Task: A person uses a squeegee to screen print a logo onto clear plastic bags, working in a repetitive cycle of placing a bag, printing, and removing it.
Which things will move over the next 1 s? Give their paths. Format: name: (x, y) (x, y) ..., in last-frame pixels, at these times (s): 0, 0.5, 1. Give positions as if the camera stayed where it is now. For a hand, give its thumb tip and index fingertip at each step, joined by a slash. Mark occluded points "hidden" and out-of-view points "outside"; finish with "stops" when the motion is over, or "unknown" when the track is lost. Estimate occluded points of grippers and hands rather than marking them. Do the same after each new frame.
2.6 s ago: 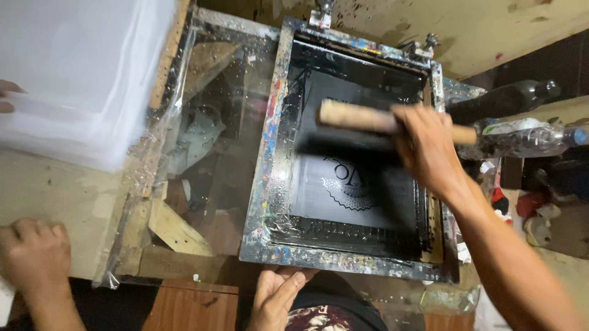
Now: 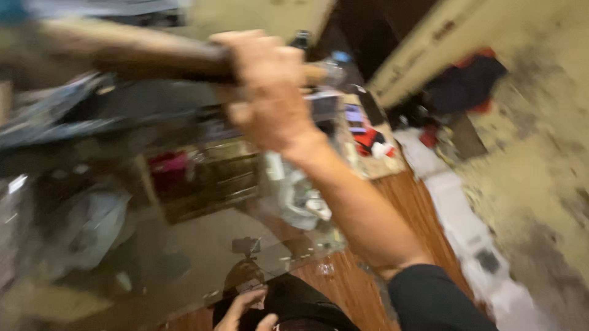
wooden squeegee: (175, 57) (187, 67) (199, 76)
paint-splattered screen printing frame: (138, 106) (169, 107) (198, 108)

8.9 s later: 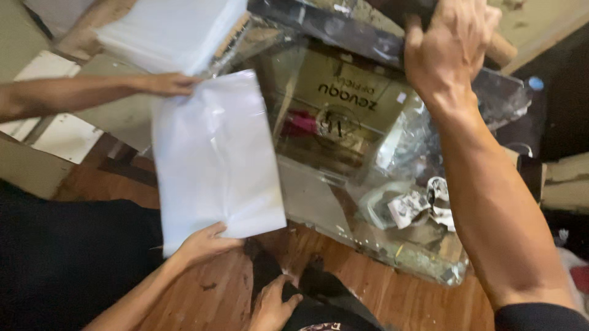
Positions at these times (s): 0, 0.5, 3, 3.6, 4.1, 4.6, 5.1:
wooden squeegee: (433, 14) (449, 17) (463, 17) (386, 53) (370, 118) (352, 147) (351, 127)
paint-splattered screen printing frame: (377, 41) (385, 39) (390, 38) (345, 47) (344, 76) (349, 108) (351, 115)
left hand: (300, 302)/(294, 288) (300, 295)/(294, 283) (292, 230)/(288, 223) (288, 189)/(285, 183) (288, 169)/(276, 167) (285, 188)/(271, 192) (283, 195)/(276, 198)
right hand: (415, 21)/(437, 16) (419, 19)/(436, 13) (421, 9)/(442, 1) (388, 67)/(405, 56) (375, 131)/(384, 115) (351, 163)/(348, 137) (350, 141)/(349, 117)

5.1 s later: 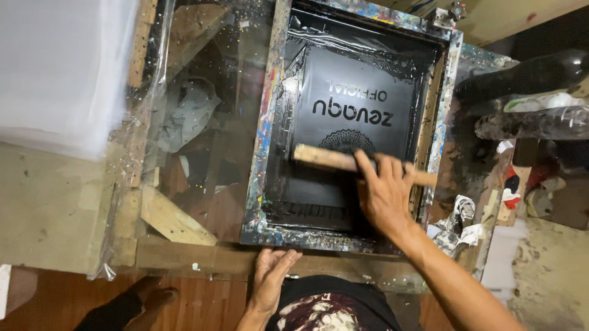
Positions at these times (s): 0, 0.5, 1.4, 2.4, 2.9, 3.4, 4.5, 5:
wooden squeegee: (364, 166) (384, 57) hidden hidden hidden (504, 142) (386, 31) (369, 201)
paint-splattered screen printing frame: (352, 127) (354, 131) (440, 65) (410, 102) (405, 114) (401, 123) (355, 133) (355, 130)
clear plastic bag: hidden hidden (345, 150) (345, 162) (221, 184) (137, 187) (128, 197) (128, 197)
left hand: (292, 259)/(285, 264) (300, 262)/(276, 278) (286, 231)/(268, 213) (288, 229)/(287, 223) (103, 223)/(90, 219) (5, 261)/outside (305, 271)/(292, 270) (298, 259)/(284, 269)
right hand: (365, 184)/(361, 155) (378, 85)/(382, 45) outside outside unknown

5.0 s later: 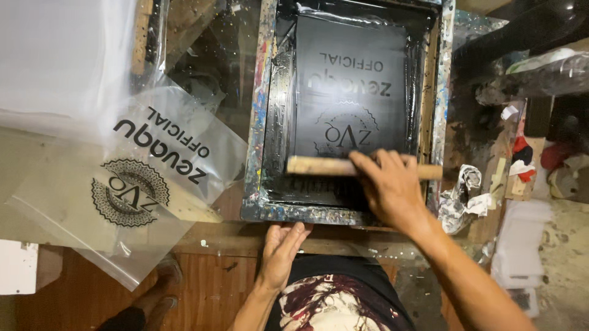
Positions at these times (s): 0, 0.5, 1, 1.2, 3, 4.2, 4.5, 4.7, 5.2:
wooden squeegee: (364, 169) (358, 160) (362, 36) (362, 21) hidden (374, 27) (362, 117) (357, 162) (358, 126)
clear plastic bag: hidden hidden hidden hidden (212, 157) (98, 283) hidden hidden hidden
left hand: (299, 233)/(286, 243) (298, 223)/(288, 240) (301, 227)/(306, 236) (305, 229)/(291, 247) (145, 214)/(122, 211) (298, 237)/(286, 235) (294, 225)/(286, 225) (294, 223)/(287, 213) (296, 223)/(296, 218)
right hand: (368, 179)/(354, 158) (354, 174)/(350, 148) (360, 66)/(356, 22) (363, 55)/(361, 6) unknown

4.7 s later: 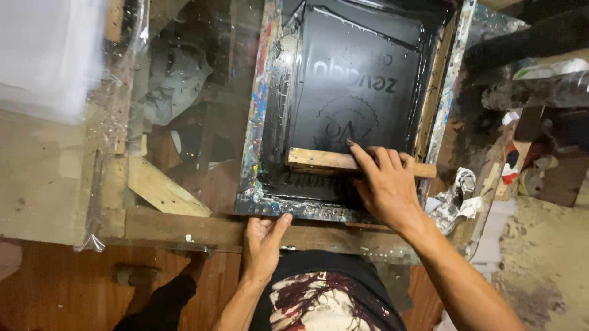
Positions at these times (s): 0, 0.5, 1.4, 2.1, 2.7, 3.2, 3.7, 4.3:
wooden squeegee: (361, 164) (364, 125) (468, 186) hidden hidden (560, 53) (409, 192) outside
paint-splattered screen printing frame: (352, 103) (353, 104) (370, 104) (404, 72) (431, 47) (406, 80) (366, 100) (352, 103)
clear plastic bag: hidden hidden hidden (341, 135) (335, 146) (131, 139) (111, 161) (111, 161)
left hand: (289, 222)/(281, 212) (291, 223)/(291, 217) (339, 288)/(297, 236) (274, 190)/(265, 182) (273, 195)/(275, 187) (44, 234)/outside (322, 272)/(296, 228) (304, 251)/(287, 240)
right hand: (360, 185)/(355, 151) (362, 150)/(359, 113) (481, 198)/(507, 170) unknown

